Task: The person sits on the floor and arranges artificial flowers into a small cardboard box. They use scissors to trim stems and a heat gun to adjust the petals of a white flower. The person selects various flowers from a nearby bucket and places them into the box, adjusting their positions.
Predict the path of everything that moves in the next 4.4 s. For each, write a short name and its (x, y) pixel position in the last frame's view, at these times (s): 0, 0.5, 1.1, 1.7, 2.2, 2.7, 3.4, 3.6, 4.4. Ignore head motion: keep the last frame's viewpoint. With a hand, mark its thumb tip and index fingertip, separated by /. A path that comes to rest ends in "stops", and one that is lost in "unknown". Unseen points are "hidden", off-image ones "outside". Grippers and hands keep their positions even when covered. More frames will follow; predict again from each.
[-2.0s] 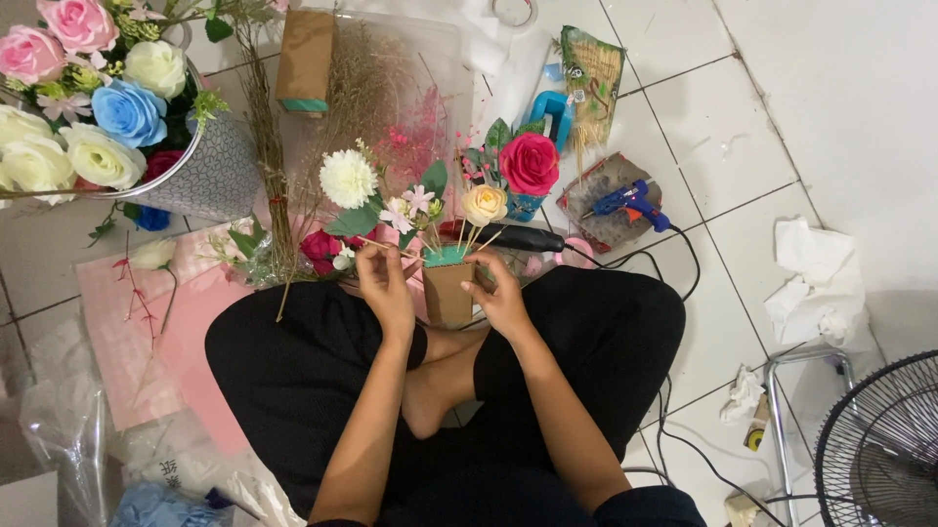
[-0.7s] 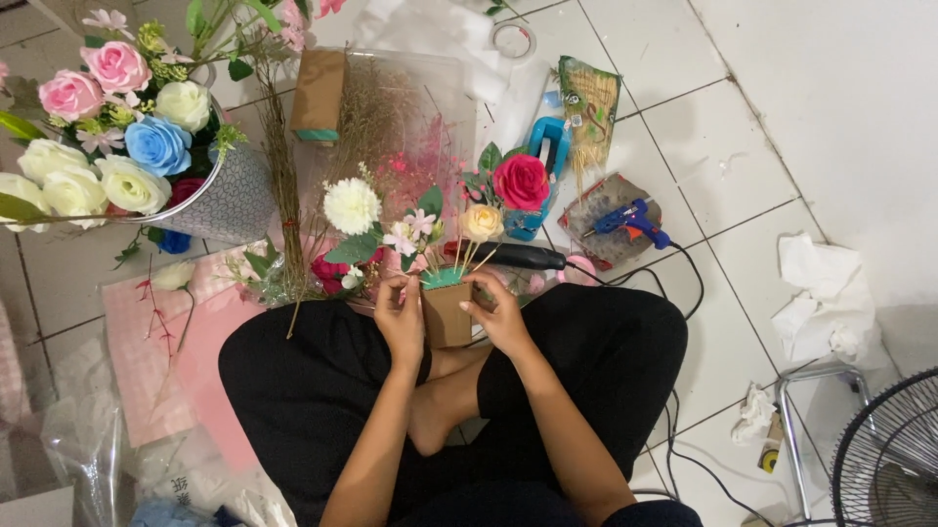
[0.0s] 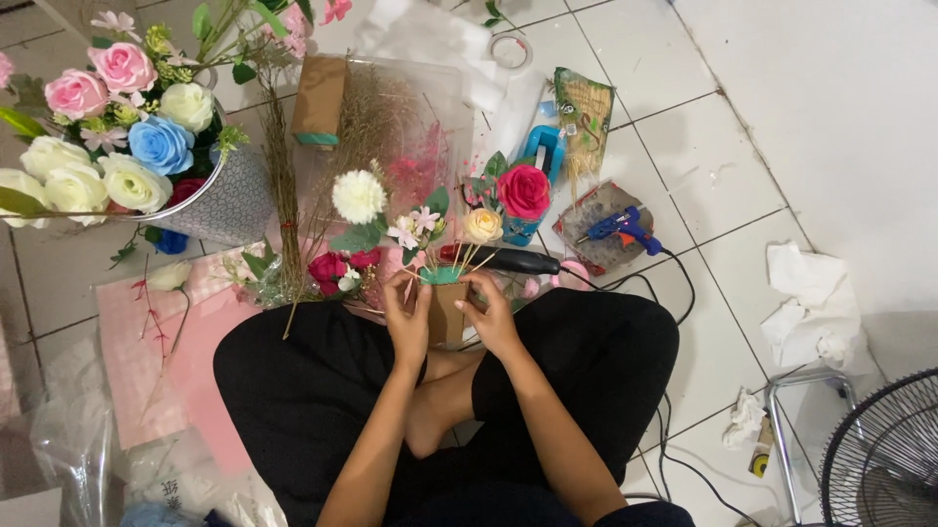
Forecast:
cardboard box with flower arrangement: (446, 307) (450, 302) (452, 294) (438, 288) (449, 268) (482, 224) (492, 142) stops
loose sprig of dried grass: (331, 179) (331, 179) (331, 179) (331, 179) (331, 179) (331, 179) (282, 117) (298, 139) (282, 142)
left hand: (427, 286)/(412, 279) (435, 292)/(435, 278) (437, 291)/(441, 279) (418, 286)/(416, 267) (440, 294)/(424, 264) (406, 296)/(408, 274) (305, 243)/(293, 220) (303, 252)/(301, 240) (264, 256)/(267, 257)
right hand: (457, 300)/(461, 278) (459, 294)/(459, 274) (460, 293)/(460, 270) (448, 303)/(459, 257) (461, 289)/(480, 255) (490, 256)/(510, 234) (466, 240)/(466, 222) (435, 297)/(427, 287) (482, 275)/(480, 252)

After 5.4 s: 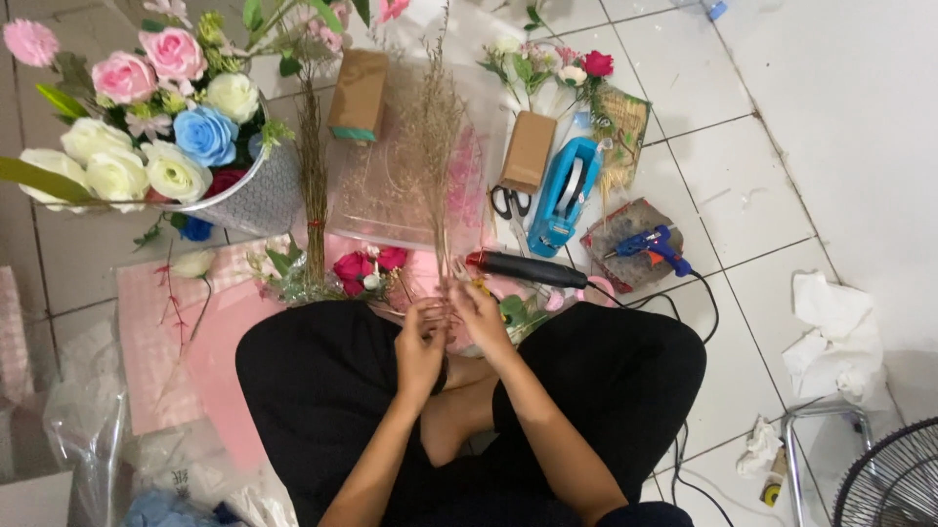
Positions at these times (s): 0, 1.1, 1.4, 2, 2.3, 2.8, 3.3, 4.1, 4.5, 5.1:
loose sprig of dried grass: (437, 168) (290, 282) (278, 290) (234, 328) (186, 300) stops
pink rose bouquet: (151, 70) (151, 70) (151, 70) (151, 70) (151, 70) (151, 70) (163, 85) (286, 83) (396, 232) (422, 274)
patterned bucket of flowers: (239, 183) (239, 183) (239, 183) (239, 183) (239, 183) (239, 183) (209, 186) (200, 150) stops
long pink blossom branch: (308, 21) (308, 21) (308, 21) (308, 21) (308, 21) (308, 21) (308, 21) (308, 21) (308, 21) (383, 72)
left hand: (446, 322)/(438, 299) (355, 345)/(343, 339) (339, 344)/(334, 339) (269, 340)/(254, 341) (190, 353)/(122, 371) (242, 173)/(199, 108) (208, 194)/(210, 181) (219, 221)/(157, 212) (183, 317)/(106, 313) (303, 114)/(306, 111)
right hand: (447, 292)/(440, 280) (408, 326)/(396, 316) (413, 333)/(399, 319) (402, 301)/(383, 292) (349, 297)/(329, 276) (233, 123)/(219, 119) (198, 70)/(193, 86) (371, 79)/(359, 48) (437, 210)/(435, 200) (450, 234)/(454, 233)

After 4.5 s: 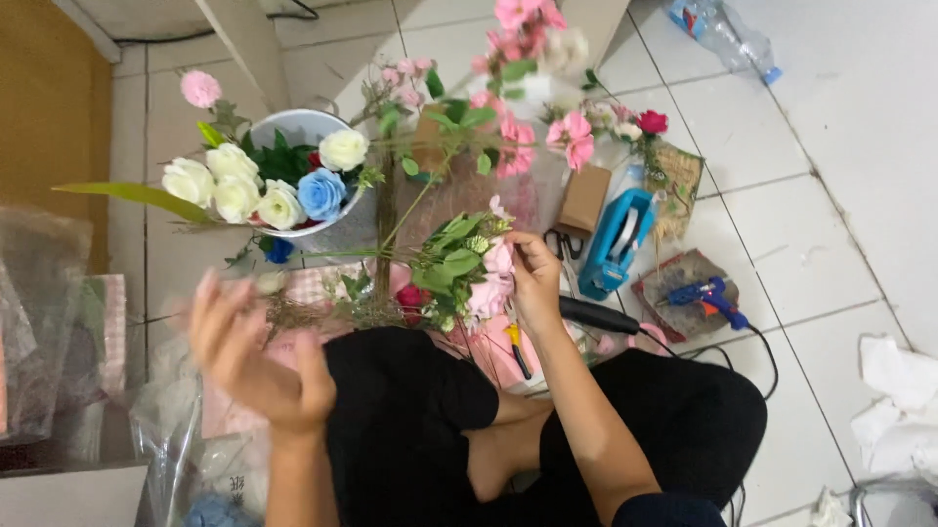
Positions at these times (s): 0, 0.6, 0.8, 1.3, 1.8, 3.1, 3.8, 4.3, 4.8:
pink rose bouquet: (469, 263) (485, 305) (502, 294) (504, 280) (517, 337) (567, 318) (534, 302) (485, 304) (474, 295)
patterned bucket of flowers: (311, 187) (311, 187) (311, 187) (194, 198) (251, 199) stops
long pink blossom branch: (469, 117) (471, 123) (438, 101) (323, 98) (370, 117) stops
single pink rose sprig: hidden hidden hidden hidden hidden hidden hidden (578, 324) (557, 331)
left hand: (308, 321)/(259, 312) (393, 156)/(397, 153) (369, 144)/(374, 144) (272, 156)/(271, 158) (437, 272)/(428, 237) (499, 348)/(499, 333) (515, 364)/(520, 365) (501, 351)/(489, 361) (490, 348)/(485, 363)
right hand: (508, 246)/(507, 237) (514, 270)/(518, 269) (537, 257)/(541, 254) (526, 262)/(529, 249) (537, 307)/(538, 286) (631, 304)/(627, 273) (525, 348)/(530, 355) (508, 347)/(514, 351) (513, 348)/(509, 351)

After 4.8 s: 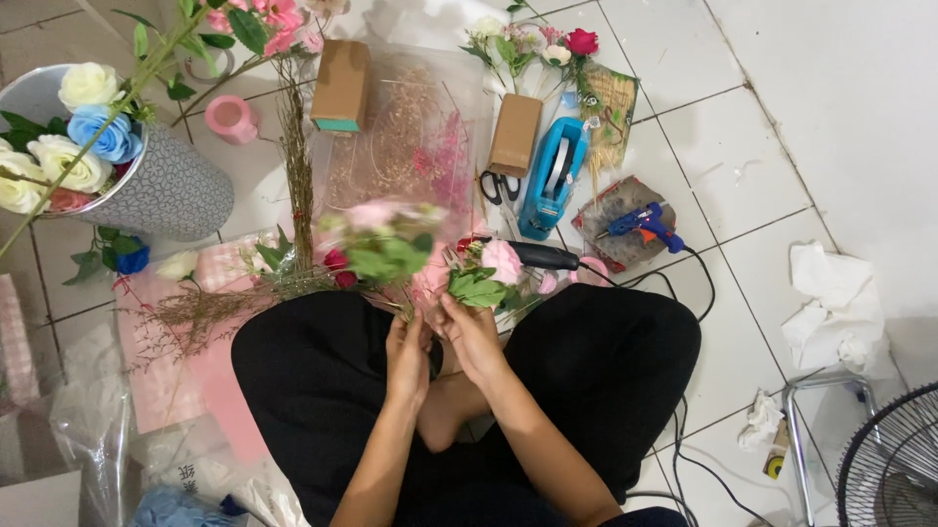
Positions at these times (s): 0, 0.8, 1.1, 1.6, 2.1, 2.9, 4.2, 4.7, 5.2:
pink rose bouquet: (396, 249) (257, 254) (302, 231) (422, 198) (457, 222) (494, 241) (393, 216) (417, 248) (438, 258)
yellow-handled pliers: hidden (461, 281) (460, 293) (464, 328) (456, 323) (462, 319) (460, 283) (445, 289) hidden
single pink rose sprig: (487, 275) (441, 240) (444, 232) (491, 238) (499, 253) (507, 284) (508, 305) stops
left hand: (420, 302)/(418, 317) (376, 281)/(351, 301) (389, 279)/(369, 294) (425, 278)/(419, 277) (431, 288)/(422, 290) (444, 293)/(431, 291) (409, 315)/(403, 289) (424, 327)/(441, 316) (430, 331)/(448, 345)
right hand: (441, 298)/(438, 302) (450, 311)/(478, 280) (448, 304)/(469, 309) (458, 360)/(453, 341) (449, 352)/(449, 326) (449, 342)/(455, 326) (450, 309)/(457, 292) (444, 313)/(450, 285) (446, 309)/(439, 313)

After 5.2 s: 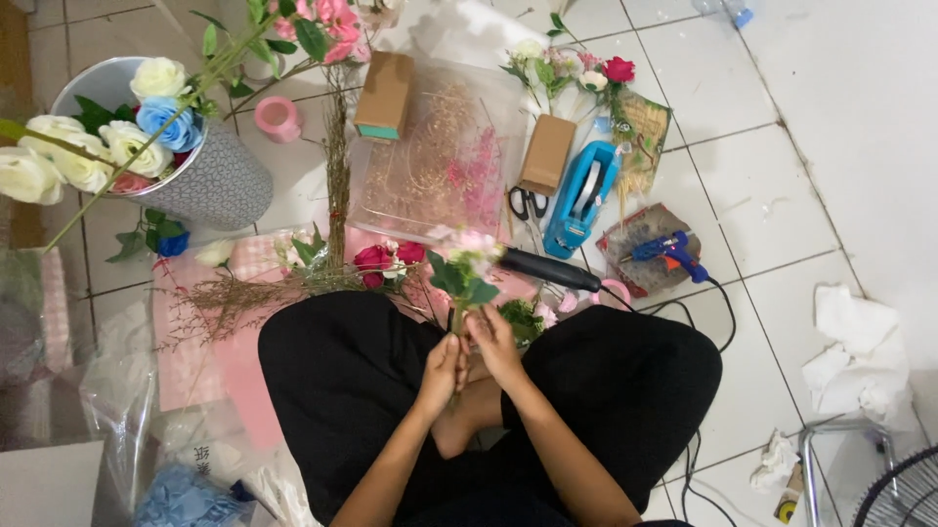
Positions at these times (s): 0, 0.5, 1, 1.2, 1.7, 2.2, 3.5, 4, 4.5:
pink rose bouquet: (466, 266) (463, 262) (438, 197) (328, 167) (190, 108) (183, 81) (168, 113) (266, 180) (344, 228)
patterned bucket of flowers: (183, 158) (183, 158) (183, 158) (188, 160) (156, 146) (193, 161) (183, 147) (210, 152) (282, 174)
left hand: (452, 337)/(468, 352) (418, 323)/(425, 314) (149, 202)/(154, 178) (99, 161)/(107, 127) (107, 183)/(104, 168) (183, 199)/(188, 199) (158, 163)/(143, 149) (191, 185)/(171, 155) (231, 210)/(239, 198)
right hand: (471, 316)/(463, 319) (442, 293)/(443, 305) (408, 240)/(432, 225) (314, 194)/(325, 168) (219, 141)/(221, 117) (237, 140)/(234, 116) (238, 184)/(238, 157) (302, 220)/(295, 206) (332, 250)/(325, 235)

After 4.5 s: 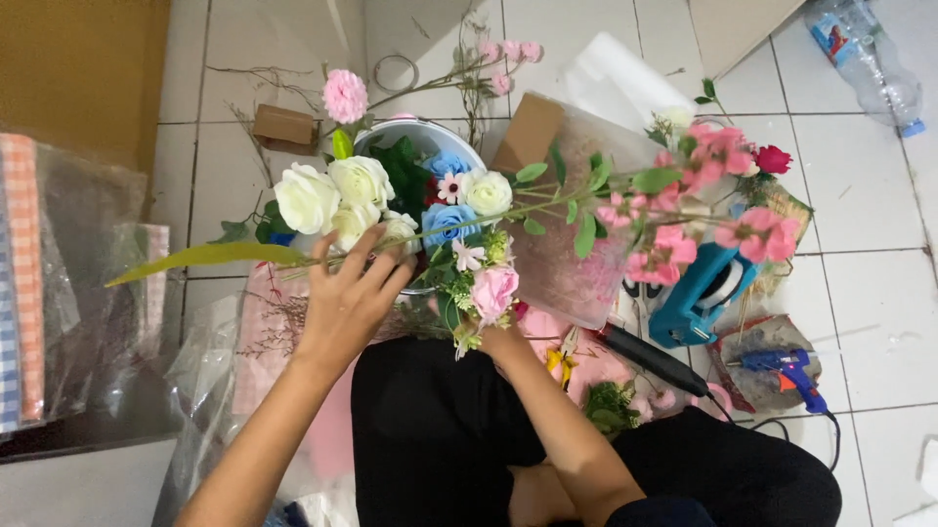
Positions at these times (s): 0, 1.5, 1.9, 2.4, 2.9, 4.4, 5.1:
pink rose bouquet: (475, 285) (487, 266) (479, 292) (525, 318) stops
small pale pink daisy: (450, 187) (450, 187) (450, 187) (450, 187) (450, 187) (452, 183) (633, 380)
left hand: (392, 268)/(409, 262) (384, 282)/(406, 225) (381, 279)/(417, 247) (380, 274)/(422, 265) (392, 297)/(422, 283) (403, 301)/(427, 288) (387, 298)/(416, 285)
right hand: (434, 286)/(432, 271) (448, 283)/(447, 260) (476, 321)/(478, 296) (529, 279)/(531, 259) (454, 271)/(451, 244) (458, 188)/(457, 193) (628, 367)/(627, 366)

